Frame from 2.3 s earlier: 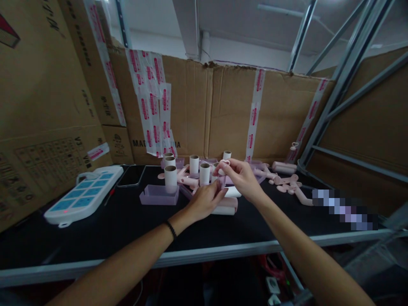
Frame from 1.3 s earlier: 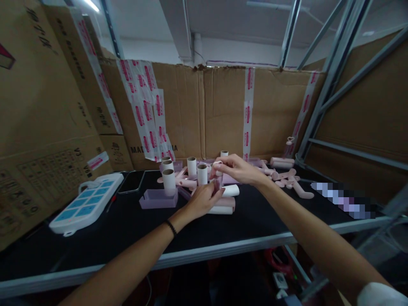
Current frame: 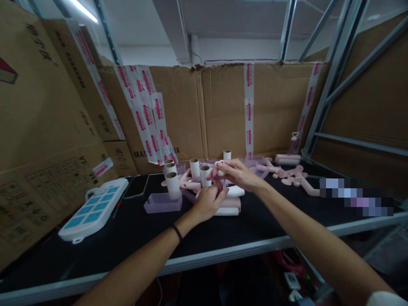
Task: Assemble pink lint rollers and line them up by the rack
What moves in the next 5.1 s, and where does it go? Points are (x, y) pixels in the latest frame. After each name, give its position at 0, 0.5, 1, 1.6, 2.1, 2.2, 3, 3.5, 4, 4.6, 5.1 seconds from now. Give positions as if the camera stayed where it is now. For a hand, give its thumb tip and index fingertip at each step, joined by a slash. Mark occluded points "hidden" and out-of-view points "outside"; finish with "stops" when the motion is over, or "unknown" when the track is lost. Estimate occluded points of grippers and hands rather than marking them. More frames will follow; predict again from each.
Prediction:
right hand: (219, 165)/(215, 177) (219, 165)/(216, 176) (220, 166)/(216, 179) (215, 165)/(212, 170) (216, 166)/(216, 175) (216, 167)/(216, 175) (217, 167)/(217, 179) (215, 176)/(212, 177) (217, 178)/(211, 181) (219, 167)/(213, 172) (234, 179)/(234, 166)

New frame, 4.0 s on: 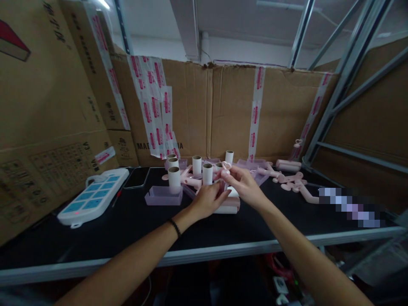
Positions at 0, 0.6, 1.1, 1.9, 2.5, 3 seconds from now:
pink lint roller: (227, 203) (226, 203) (223, 199) (214, 165) (228, 193) (230, 201)
pink heart-shaped handle cap: (226, 167) (224, 164) (218, 161) (194, 120) (227, 153) hidden
translucent purple roller cover: hidden hidden (236, 174) (240, 193) (223, 210) (227, 212)
left hand: (230, 192)/(224, 195) (229, 190)/(223, 194) (225, 186)/(219, 193) (212, 148)/(213, 158) (231, 181)/(228, 183) (230, 193)/(226, 194)
right hand: (222, 175)/(216, 177) (225, 165)/(217, 170) (236, 178)/(236, 166) (244, 197)/(248, 175) (235, 212)/(238, 179) (227, 218)/(224, 193)

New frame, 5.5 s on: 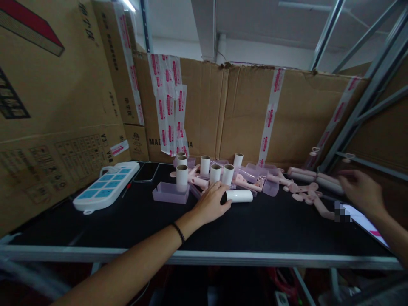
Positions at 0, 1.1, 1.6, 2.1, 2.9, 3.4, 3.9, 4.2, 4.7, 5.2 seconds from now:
pink lint roller: (330, 182) (342, 181) stops
pink heart-shaped handle cap: (347, 157) (357, 155) stops
translucent purple roller cover: (329, 187) (341, 185) stops
white adhesive paper roll: (238, 196) (238, 195) (231, 192) (219, 185) (224, 177) (224, 179) (210, 172) (209, 172) (208, 173) (211, 171)
round pink end cap: hidden hidden hidden (245, 160) (232, 173) (230, 175) hidden hidden hidden hidden
left hand: (231, 201)/(233, 190) (231, 203)/(232, 191) (230, 188)/(226, 181) (226, 178)/(224, 167) (231, 183)/(228, 162) (232, 184)/(235, 170) (208, 154)/(211, 156) (208, 155)/(211, 158) (205, 154)/(208, 158) (208, 160)/(207, 156)
right hand: (340, 175)/(338, 176) (249, 181)/(249, 182) (239, 176)/(240, 175) (242, 160)/(244, 160) (232, 169)/(231, 169) (231, 171)/(230, 171) (229, 186)/(237, 191) (224, 194)/(233, 191) (229, 192)/(234, 192) (227, 197)/(231, 194)

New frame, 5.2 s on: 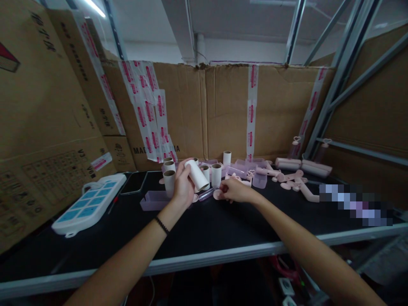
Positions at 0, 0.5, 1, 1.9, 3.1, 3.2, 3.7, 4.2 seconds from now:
white adhesive paper roll: (197, 175) (206, 174) (201, 170) (200, 168) (201, 168) (201, 168) (201, 172) (208, 182)
round pink end cap: (218, 195) (217, 187) (216, 181) (216, 175) (218, 173) (218, 172) (212, 183) hidden
left hand: (192, 164)/(192, 160) (205, 167)/(199, 161) (198, 165)/(192, 159) (195, 164)/(187, 162) (195, 164)/(187, 163) (195, 164)/(187, 164) (194, 162)/(193, 160) (207, 169)/(203, 158)
right hand: (217, 198)/(221, 194) (214, 184)/(211, 189) (216, 176)/(215, 181) (217, 172)/(216, 173) (213, 178)/(213, 169) (214, 179)/(213, 169) (211, 184)/(212, 174) (207, 204)/(219, 157)

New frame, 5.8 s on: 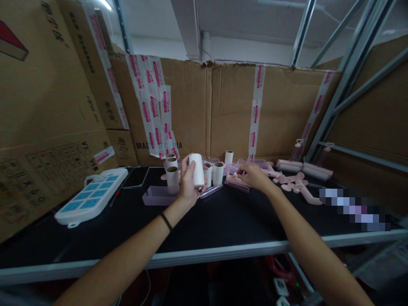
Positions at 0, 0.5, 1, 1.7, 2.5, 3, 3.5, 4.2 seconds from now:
white adhesive paper roll: (196, 170) (200, 171) (202, 172) (212, 173) (212, 173) (214, 174) (216, 176) (221, 181)
pink roller frame: (237, 180) (238, 174) (244, 164) (235, 169) (244, 159) (226, 175) (227, 176) (230, 182)
left hand: (196, 161)/(195, 155) (197, 161)/(199, 158) (201, 163)/(201, 158) (214, 169)/(208, 160) (214, 169)/(206, 160) (217, 171)/(207, 163) (220, 173)/(210, 165) (226, 181)/(218, 167)
right hand: (238, 175)/(238, 177) (238, 175)/(240, 177) (242, 156)/(242, 160) (232, 163)/(232, 164) (242, 159)/(241, 159) (224, 167)/(219, 169) (225, 167)/(220, 168) (229, 164)/(225, 169)

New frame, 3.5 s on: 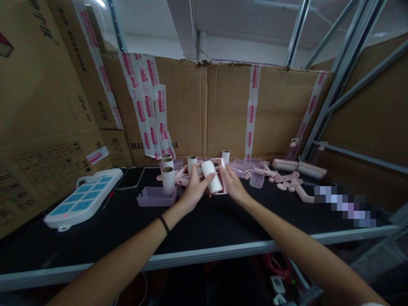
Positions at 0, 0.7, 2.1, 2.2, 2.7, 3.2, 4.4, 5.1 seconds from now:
white adhesive paper roll: (212, 177) (217, 182) (218, 182) (218, 182) (212, 178) (200, 169) (188, 172) (197, 174)
pink roller frame: (222, 176) (226, 182) (227, 183) (226, 183) (219, 176) (209, 168) (196, 170) (206, 174)
translucent purple roller handle: hidden hidden hidden hidden hidden hidden (226, 184) (223, 171)
left hand: (215, 174)/(206, 165) (221, 182)/(214, 168) (224, 185)/(218, 160) (223, 186)/(218, 160) (216, 178)/(210, 162) (206, 167)/(193, 153) (193, 165)/(195, 163) (206, 168)/(199, 160)
right hand: (221, 167)/(215, 168) (225, 164)/(220, 169) (224, 164)/(222, 169) (223, 165)/(221, 170) (220, 167)/(215, 171) (210, 182)/(210, 162) (234, 188)/(235, 187) (228, 174)/(226, 170)

